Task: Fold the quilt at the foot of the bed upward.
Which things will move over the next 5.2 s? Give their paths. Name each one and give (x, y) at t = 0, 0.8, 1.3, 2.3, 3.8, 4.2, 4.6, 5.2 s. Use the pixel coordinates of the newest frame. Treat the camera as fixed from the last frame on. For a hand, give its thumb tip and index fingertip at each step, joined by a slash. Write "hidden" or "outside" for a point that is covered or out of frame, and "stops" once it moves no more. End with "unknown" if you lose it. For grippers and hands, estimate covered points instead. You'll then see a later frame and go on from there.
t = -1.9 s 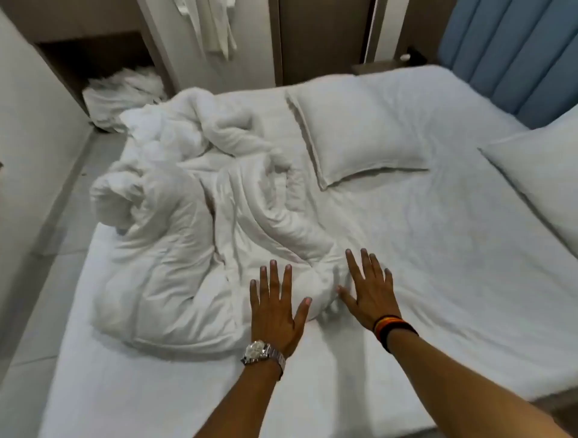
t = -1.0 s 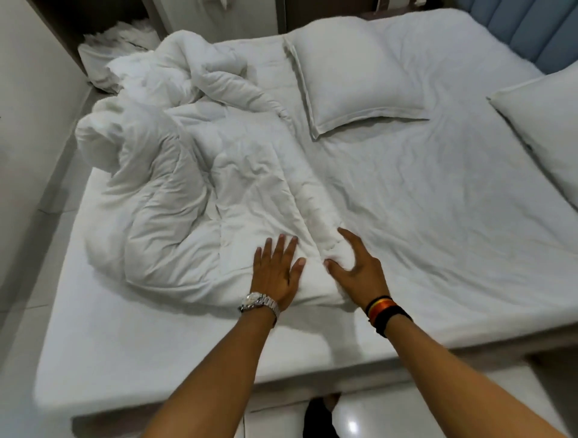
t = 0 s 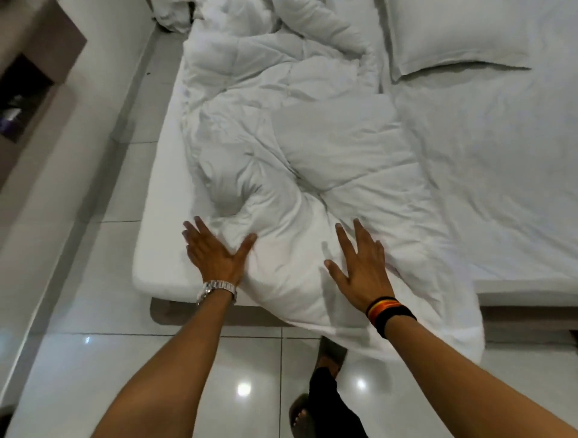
white quilt: (307, 167) (248, 184) (234, 189) (276, 141) (235, 97) (227, 90) (221, 55) (233, 34)
left hand: (254, 237)/(197, 220) (147, 307)/(86, 293) (171, 297)/(143, 276) (296, 238)/(290, 215) (203, 74)/(186, 66) (176, 78)/(162, 75) outside/(191, 4) (202, 7)/outside
right hand: (329, 259)/(341, 224) (220, 273)/(231, 237) (271, 281)/(285, 252) (345, 223)/(371, 203) (209, 122)/(230, 114) (194, 116)/(215, 110) (211, 42)/(232, 35) (210, 38)/(232, 42)

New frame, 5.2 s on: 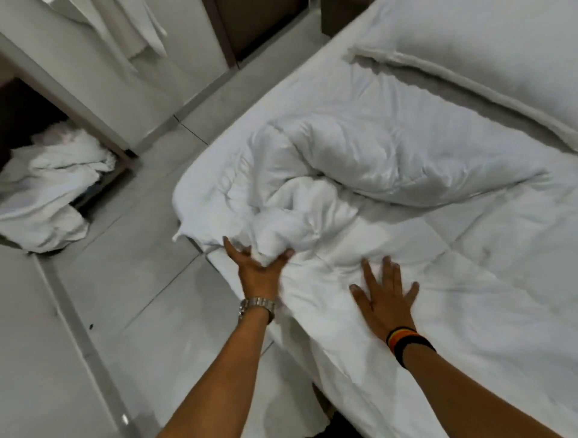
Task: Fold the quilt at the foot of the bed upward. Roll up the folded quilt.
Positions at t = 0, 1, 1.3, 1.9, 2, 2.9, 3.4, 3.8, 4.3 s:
white quilt: (415, 262) (309, 193) (285, 189) (250, 149) (233, 129) (291, 113) (266, 126) (269, 126) (249, 101)
left hand: (293, 252)/(227, 235) (203, 136)/(175, 115) (194, 154)/(172, 127) (218, 96)/(221, 96) (199, 74)/(191, 54) (276, 79)/(298, 64) (269, 75)/(294, 62) (278, 79)/(307, 65) (260, 51)/(287, 48)
right hand: (356, 286)/(369, 258) (239, 173)/(260, 148) (221, 182)/(242, 165) (229, 121)/(252, 110) (217, 98)/(241, 88) (244, 110)/(267, 119) (192, 157)/(179, 193) (178, 168)/(175, 205) (152, 151)/(148, 169)

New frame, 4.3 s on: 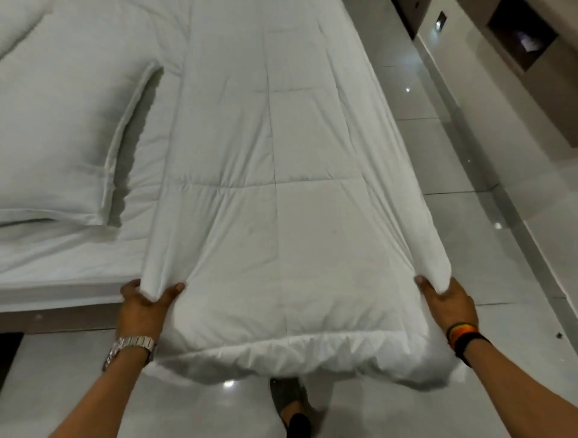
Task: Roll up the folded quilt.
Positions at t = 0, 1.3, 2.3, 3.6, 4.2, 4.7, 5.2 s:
white quilt: (284, 172) (286, 215) (275, 193) (276, 100) (274, 172) (272, 80) (268, 121)
left hand: (180, 279)/(139, 282) (217, 292)/(232, 284) (124, 351)/(161, 332) (197, 165)/(170, 214) (158, 303)/(82, 351) (95, 97)/(53, 120) (178, 197)/(173, 215)
right hand: (417, 274)/(432, 282) (375, 279)/(365, 272) (424, 335)/(433, 344) (366, 156)/(406, 184) (390, 279)/(449, 296) (420, 84)/(439, 106) (353, 154)/(354, 204)

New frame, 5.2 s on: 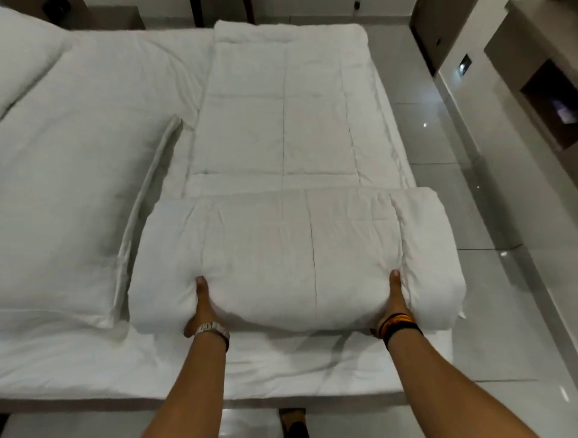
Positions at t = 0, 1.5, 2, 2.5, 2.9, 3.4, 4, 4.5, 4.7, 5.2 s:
white quilt: (298, 217) (302, 204) (296, 200) (309, 289) (328, 360) (300, 194) (296, 183) (297, 323) (298, 331) (295, 252)
left hand: (199, 299)/(191, 312) (217, 253)/(194, 271) (237, 235)/(188, 273) (224, 328)/(150, 364) (185, 345)/(91, 360) (219, 240)/(180, 261) (230, 211)/(209, 238) (192, 354)/(158, 390) (224, 352)/(146, 393) (262, 224)/(227, 200)
right hand: (391, 271)/(384, 309) (381, 258)/(422, 278) (364, 231)/(417, 262) (391, 331)/(454, 357) (447, 339)/(520, 354) (373, 229)/(418, 245) (359, 208)/(398, 231) (394, 359)/(451, 374) (368, 366)/(421, 347) (321, 233)/(331, 211)

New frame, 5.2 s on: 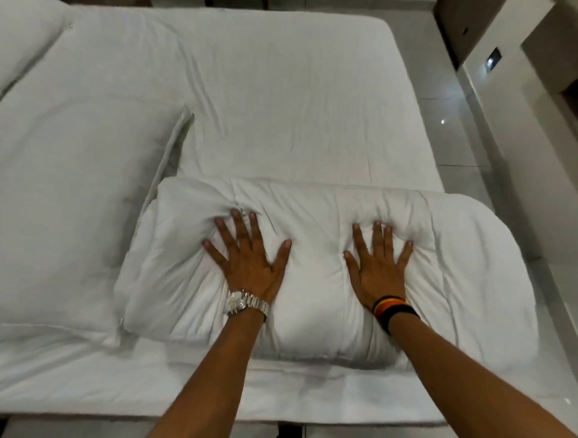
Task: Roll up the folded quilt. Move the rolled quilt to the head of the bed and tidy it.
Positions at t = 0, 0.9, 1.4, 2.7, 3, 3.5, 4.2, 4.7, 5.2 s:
white quilt: (321, 275) (318, 296) (310, 296) outside outside outside outside stops
white pillow: (77, 212) (77, 212) (77, 212) (77, 212) (77, 212) (77, 212) (77, 212) (114, 226) outside
left hand: (286, 243)/(247, 215) (293, 338)/(239, 375) (305, 350)/(268, 387) unknown
right hand: (349, 255)/(360, 229) (313, 226)/(313, 197) (311, 233)/(306, 221) outside outside outside outside (48, 210)/(123, 204) outside

